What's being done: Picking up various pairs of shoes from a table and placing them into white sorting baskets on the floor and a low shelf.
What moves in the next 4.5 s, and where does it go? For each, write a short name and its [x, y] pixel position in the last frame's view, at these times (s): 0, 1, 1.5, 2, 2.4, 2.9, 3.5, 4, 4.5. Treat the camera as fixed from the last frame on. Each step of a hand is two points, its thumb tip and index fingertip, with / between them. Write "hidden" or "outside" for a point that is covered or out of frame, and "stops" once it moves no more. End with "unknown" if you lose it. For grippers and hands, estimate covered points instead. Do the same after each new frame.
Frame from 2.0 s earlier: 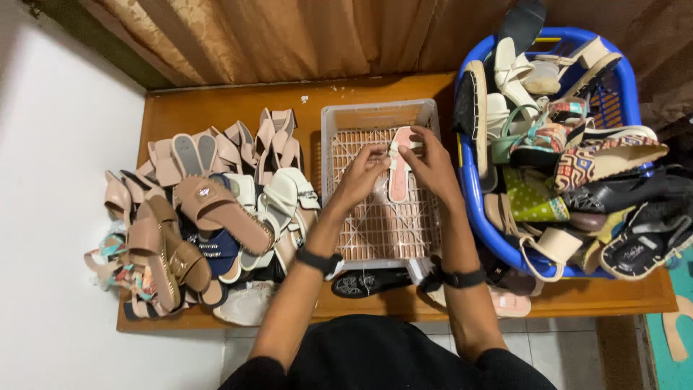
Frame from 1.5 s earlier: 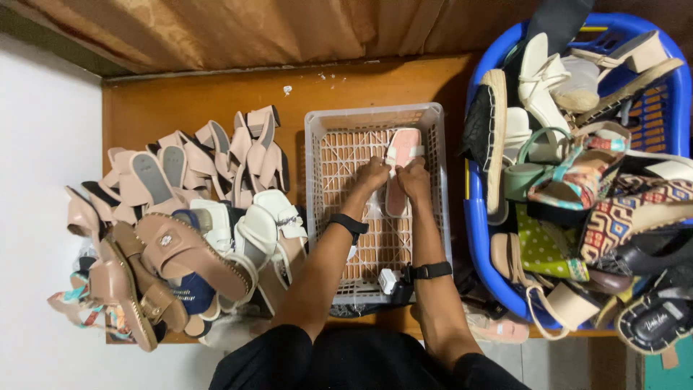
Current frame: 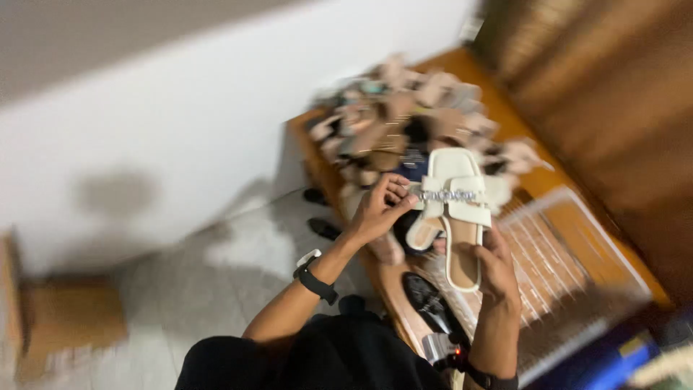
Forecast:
cream slide sandal with rhinestone strap: [459, 217] outside outside outside outside outside outside outside outside
left hand: [413, 199]/[406, 183] outside outside outside outside outside outside outside outside
right hand: [469, 251]/[467, 210] outside outside outside outside outside outside outside outside

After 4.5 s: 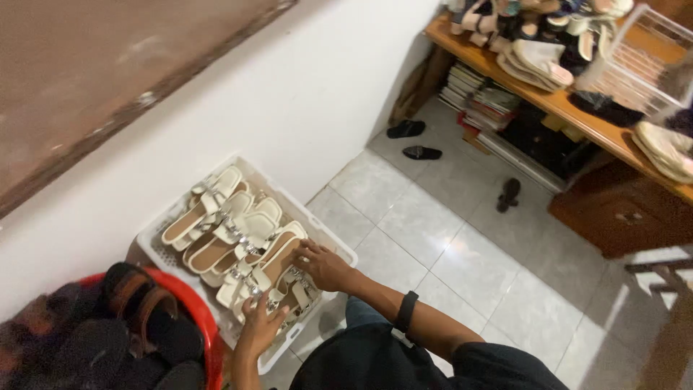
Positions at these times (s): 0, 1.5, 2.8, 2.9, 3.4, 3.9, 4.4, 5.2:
cream slide sandal with rhinestone strap: hidden [604, 31] [604, 31] [604, 31] [604, 31] [604, 31] [573, 50] [599, 67]
cream slide sandal with rhinestone strap: hidden [590, 31] [590, 31] [590, 31] [590, 31] [551, 47] [566, 36] [580, 30]
left hand: [287, 309]/[265, 292] [584, 182]/[568, 163] [579, 22]/[569, 22] [580, 20]/[571, 20] [570, 38]/[559, 34] [559, 44]/[558, 34] [579, 23]/[578, 19] [590, 14]/[592, 15]
right hand: [310, 272]/[291, 262] [628, 212]/[642, 191] [634, 32]/[641, 23] [630, 33]/[638, 24] [607, 26]/[611, 13] [584, 42]/[586, 23] [598, 30]/[604, 12] [641, 9]/[646, 13]

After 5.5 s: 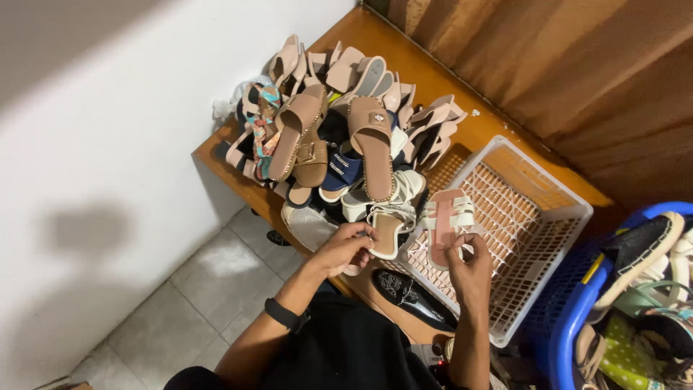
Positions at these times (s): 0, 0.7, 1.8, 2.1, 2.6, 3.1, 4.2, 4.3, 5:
cream slide sandal with rhinestone strap: [447, 225] [506, 192] [393, 176] [281, 241] outside outside outside outside outside
cream slide sandal with rhinestone strap: [388, 222] [407, 232] [336, 232] [218, 366] outside outside outside outside outside
left hand: [371, 243]/[377, 241] [378, 253]/[387, 222] [358, 308]/[338, 283] outside outside outside outside outside outside
right hand: [449, 249]/[455, 247] [483, 246]/[534, 221] [420, 256]/[415, 208] [317, 342]/[291, 304] outside outside outside outside outside

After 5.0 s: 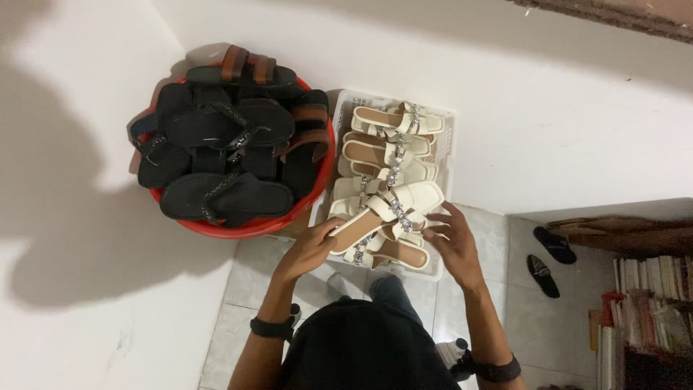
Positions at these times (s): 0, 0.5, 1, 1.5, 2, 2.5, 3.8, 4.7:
cream slide sandal with rhinestone strap: [387, 214] [399, 202] [397, 185] [390, 185] [390, 185] [390, 185] hidden hidden
left hand: [333, 239]/[346, 225] [351, 197]/[350, 182] [370, 202]/[365, 170] [379, 246]/[385, 186] [408, 250]/[404, 198] [492, 277]/[491, 250] outside outside
right hand: [426, 233]/[440, 202] [452, 209]/[451, 204] [432, 207]/[453, 178] [401, 245]/[410, 185] [439, 256]/[470, 204] [523, 311]/[549, 279] outside outside

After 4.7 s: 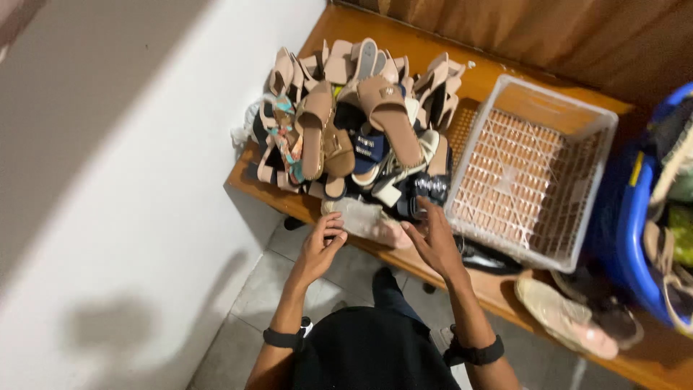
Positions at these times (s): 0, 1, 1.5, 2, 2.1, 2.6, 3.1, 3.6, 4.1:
tan studded slide sandal: [390, 119] [395, 121] [422, 100] [450, 85] [451, 92] [546, 152] [551, 196] [548, 224] [537, 214]
navy blue slide sandal: [367, 152] [377, 146] [382, 130] [393, 100] [406, 112] [508, 173] [509, 187] [515, 229] [515, 229]
cream sandal with woven strap: hidden hidden hidden hidden hidden [409, 125] [409, 125] [409, 125] [391, 138]
left hand: [344, 235]/[340, 214] [377, 159]/[372, 139] [381, 151]/[377, 134] [389, 130]/[378, 113] [403, 130]/[391, 113] [519, 172]/[519, 149] [523, 212]/[523, 194] [477, 190]/[471, 177] [384, 189]/[384, 169]
right hand: [404, 224]/[419, 197] [411, 152]/[416, 152] [440, 141]/[434, 134] [457, 138]/[448, 127] [467, 142]/[453, 129] [544, 195]/[543, 184] [550, 213]/[539, 214] [550, 234]/[542, 236] [531, 226]/[544, 237]

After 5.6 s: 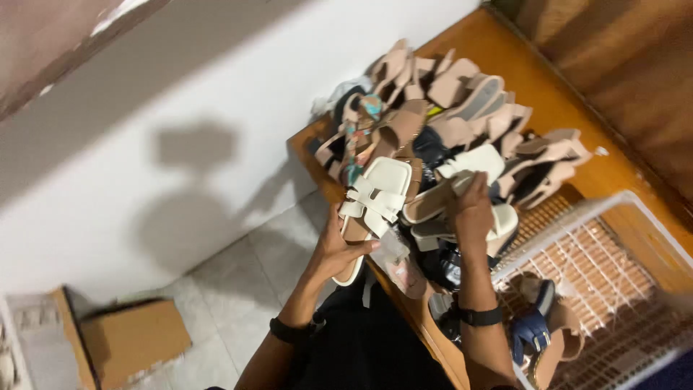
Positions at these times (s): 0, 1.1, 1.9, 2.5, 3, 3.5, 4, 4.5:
cream sandal with woven strap: [369, 217] outside outside outside outside outside outside outside
cream sandal with woven strap: [457, 182] hidden outside outside outside outside outside outside
left hand: [376, 245]/[351, 203] outside outside outside outside outside outside outside

